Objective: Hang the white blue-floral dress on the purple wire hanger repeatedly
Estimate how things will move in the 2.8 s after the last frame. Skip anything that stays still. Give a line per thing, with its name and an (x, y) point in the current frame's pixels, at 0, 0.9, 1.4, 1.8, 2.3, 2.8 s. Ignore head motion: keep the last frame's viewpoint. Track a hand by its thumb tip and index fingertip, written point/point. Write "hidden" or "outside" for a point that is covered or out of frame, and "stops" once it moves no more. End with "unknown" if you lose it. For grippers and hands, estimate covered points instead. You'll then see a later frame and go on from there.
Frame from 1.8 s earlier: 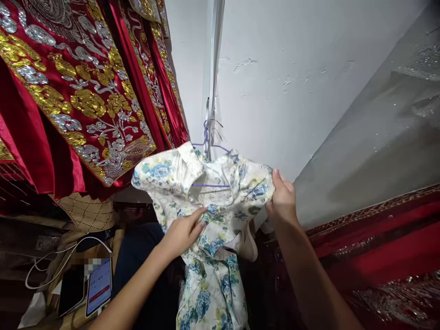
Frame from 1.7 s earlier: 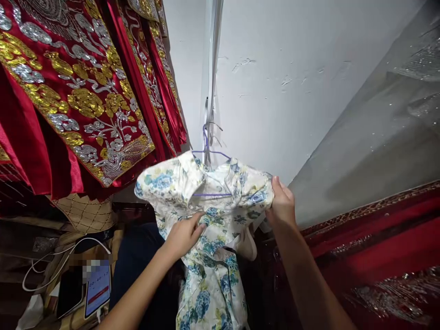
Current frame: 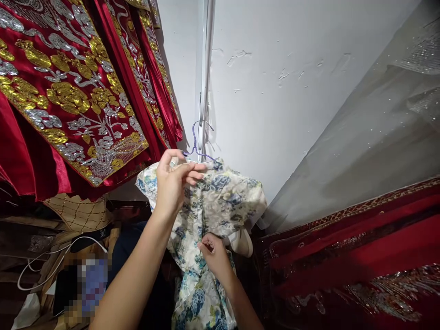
white blue-floral dress: (203, 238) (208, 236) (207, 254) (198, 271) (202, 268) (204, 245)
left hand: (196, 167)/(184, 163) (196, 199)/(191, 184) (162, 179)/(165, 181) (176, 238)/(178, 230) (188, 221)/(201, 209) (167, 221)/(155, 222)
right hand: (199, 244)/(203, 250) (298, 174)/(288, 187) (255, 227)/(252, 228) (204, 227)/(192, 242) (198, 259)/(191, 253) (224, 179)/(219, 179)

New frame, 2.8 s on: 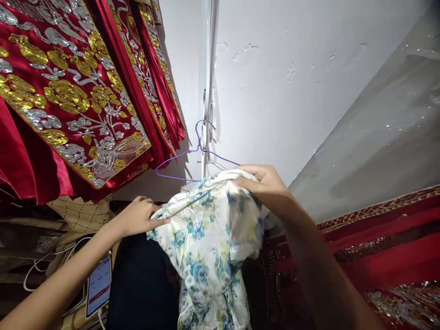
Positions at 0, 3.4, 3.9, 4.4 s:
white blue-floral dress: (210, 249) (164, 272) (201, 237) (197, 239)
purple wire hanger: (199, 165) (174, 219) (202, 174) (203, 170)
left hand: (171, 224)/(158, 224) (204, 191)/(208, 191) (177, 220)/(173, 210) (186, 243)/(187, 232)
right hand: (231, 181)/(225, 181) (217, 227)/(227, 192) (233, 201)/(227, 168) (203, 233)/(199, 244)

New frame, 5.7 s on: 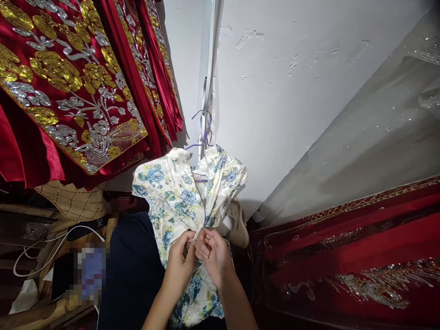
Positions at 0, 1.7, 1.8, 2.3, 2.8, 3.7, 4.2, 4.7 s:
white blue-floral dress: (192, 227) (193, 229) (187, 229) (196, 246) (200, 259) (197, 244) stops
left hand: (198, 242)/(202, 244) (166, 158)/(163, 156) (108, 157)/(105, 160) (148, 211)/(151, 215) (203, 255)/(206, 228) (157, 230)/(154, 227) (143, 202)/(146, 192) (140, 177)/(144, 178)
right hand: (206, 230)/(201, 242) (196, 191)/(194, 206) (200, 210)/(197, 225) (205, 231)/(201, 251) (226, 229)/(199, 223) (221, 181)/(212, 166) (230, 201)/(228, 200) (226, 203)/(235, 205)

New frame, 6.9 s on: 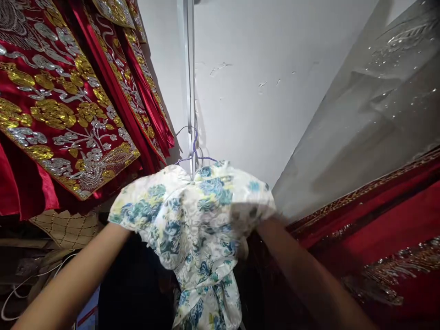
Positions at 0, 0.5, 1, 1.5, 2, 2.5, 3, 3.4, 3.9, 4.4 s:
white blue-floral dress: hidden (202, 237) (201, 261) (179, 266) (198, 242) (200, 241) (202, 244) (197, 244) stops
purple wire hanger: hidden (197, 170) (181, 195) (132, 227) (182, 177) stops

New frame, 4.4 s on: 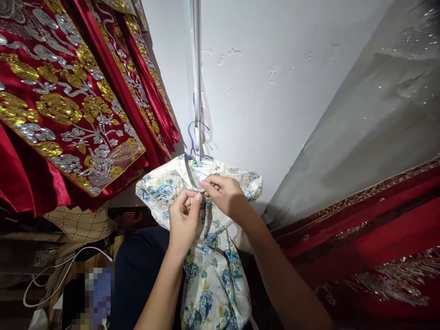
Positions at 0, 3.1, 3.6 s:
white blue-floral dress: (208, 238) (216, 258) (214, 252)
left hand: (204, 197)/(203, 205) (172, 230)/(176, 231) (183, 235)/(180, 235)

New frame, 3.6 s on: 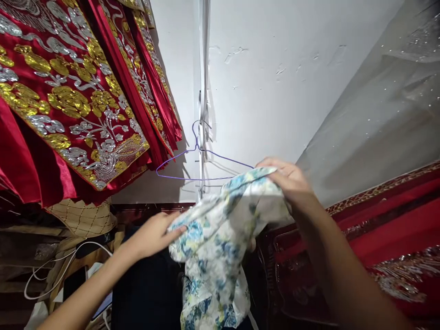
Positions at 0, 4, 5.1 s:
white blue-floral dress: (217, 247) (205, 226) (199, 242)
purple wire hanger: (201, 166) (215, 167) (203, 170)
left hand: (185, 231)/(183, 232) (154, 199)/(173, 195) (183, 242)/(183, 236)
right hand: (255, 177)/(253, 176) (230, 191)/(225, 166) (205, 241)/(204, 242)

